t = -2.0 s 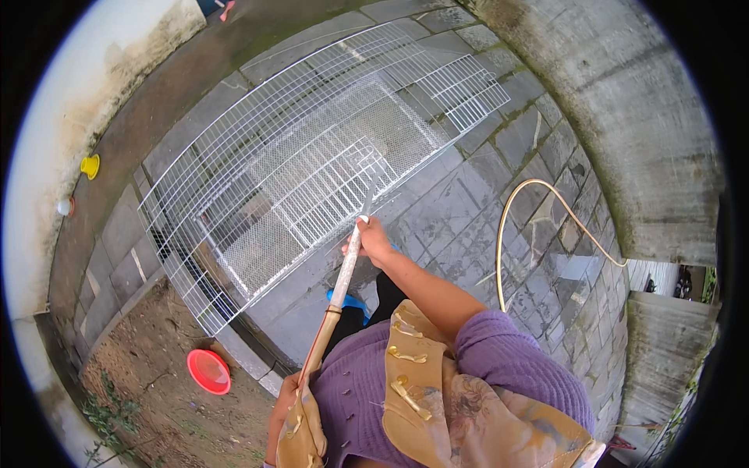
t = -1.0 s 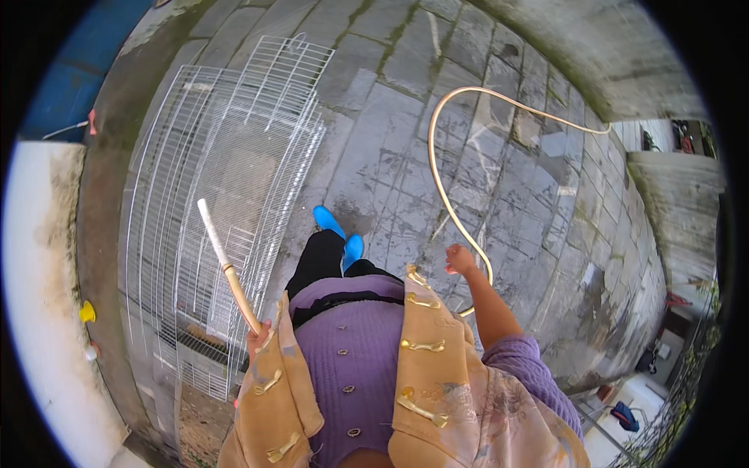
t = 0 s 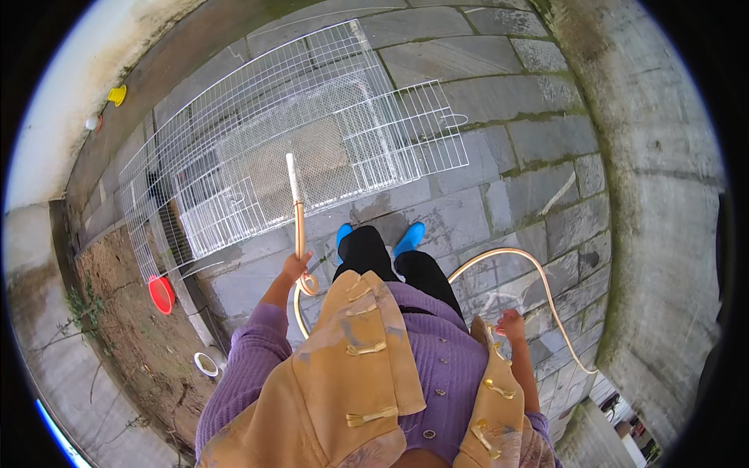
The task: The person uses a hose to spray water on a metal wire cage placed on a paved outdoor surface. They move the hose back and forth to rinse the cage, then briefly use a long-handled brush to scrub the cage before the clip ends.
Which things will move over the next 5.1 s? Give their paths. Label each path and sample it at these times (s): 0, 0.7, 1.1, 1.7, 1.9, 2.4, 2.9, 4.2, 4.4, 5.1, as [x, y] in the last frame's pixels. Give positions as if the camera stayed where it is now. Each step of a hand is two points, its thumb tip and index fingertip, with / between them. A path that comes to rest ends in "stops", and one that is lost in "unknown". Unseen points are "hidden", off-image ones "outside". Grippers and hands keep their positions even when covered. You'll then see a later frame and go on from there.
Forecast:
beige hose with white nozzle: [300, 228] [298, 196] [313, 215] stops
left hand: [312, 251]/[305, 261] [326, 212]/[313, 206] [368, 248]/[361, 251] [485, 216]/[487, 221] [501, 183]/[503, 187] [454, 59]/[456, 63] outside outside outside outside
right hand: [504, 312]/[502, 312] [526, 225]/[524, 228] [552, 198]/[550, 201] [553, 70]/[547, 64] [528, 35]/[522, 33] [546, 27]/[545, 30] outside outside outside outside

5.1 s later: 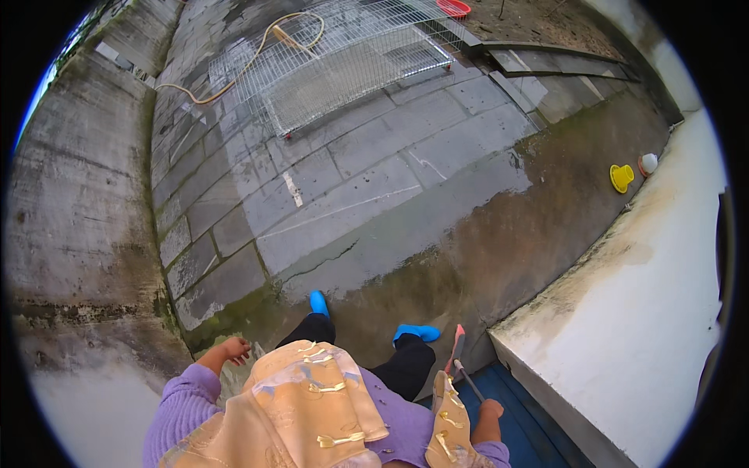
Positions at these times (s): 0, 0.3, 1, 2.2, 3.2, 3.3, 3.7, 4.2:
pink long-handled brush: [467, 377] [468, 345] [362, 198] [238, 65] [277, 47] [287, 45] [288, 74] [263, 77]
left hand: [248, 347]/[249, 349] [214, 321]/[217, 323] [194, 317]/[196, 320] [154, 147]/[156, 150] [177, 62]/[177, 64] [189, 46]/[190, 47] [223, 25]/[225, 26] [272, 18]/[276, 18]
right hand: [487, 408]/[488, 408] [435, 409]/[441, 413] [326, 217]/[329, 223] [183, 79]/[186, 77] [188, 55]/[189, 56] [190, 55]/[190, 56] [189, 57]/[188, 58] [194, 32]/[193, 33]

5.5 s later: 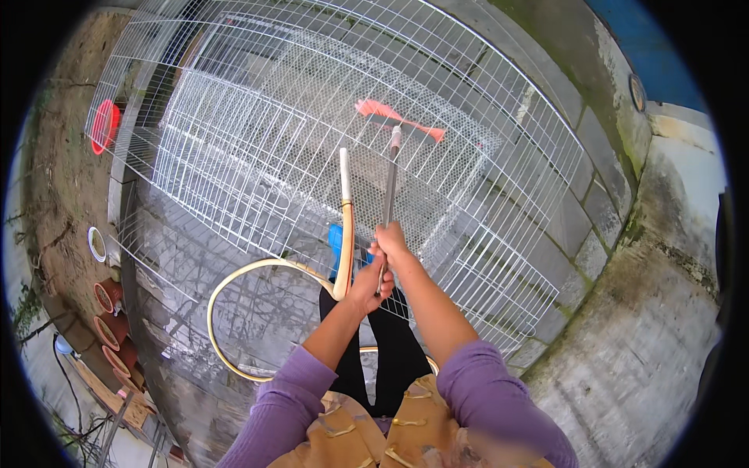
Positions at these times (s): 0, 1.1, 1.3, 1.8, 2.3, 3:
pink long-handled brush: [391, 181] [390, 165] [394, 171] [400, 163] [397, 167] [360, 121]
left hand: [379, 251]/[386, 267] [386, 237]/[387, 254] [391, 244]/[392, 263] [397, 236]/[399, 254] [391, 250]/[393, 270] [359, 216]/[371, 236]
right hand: [376, 224]/[380, 229] [377, 200]/[381, 209] [380, 206]/[381, 216] [383, 203]/[387, 209] [382, 207]/[389, 208] [348, 177]/[365, 157]

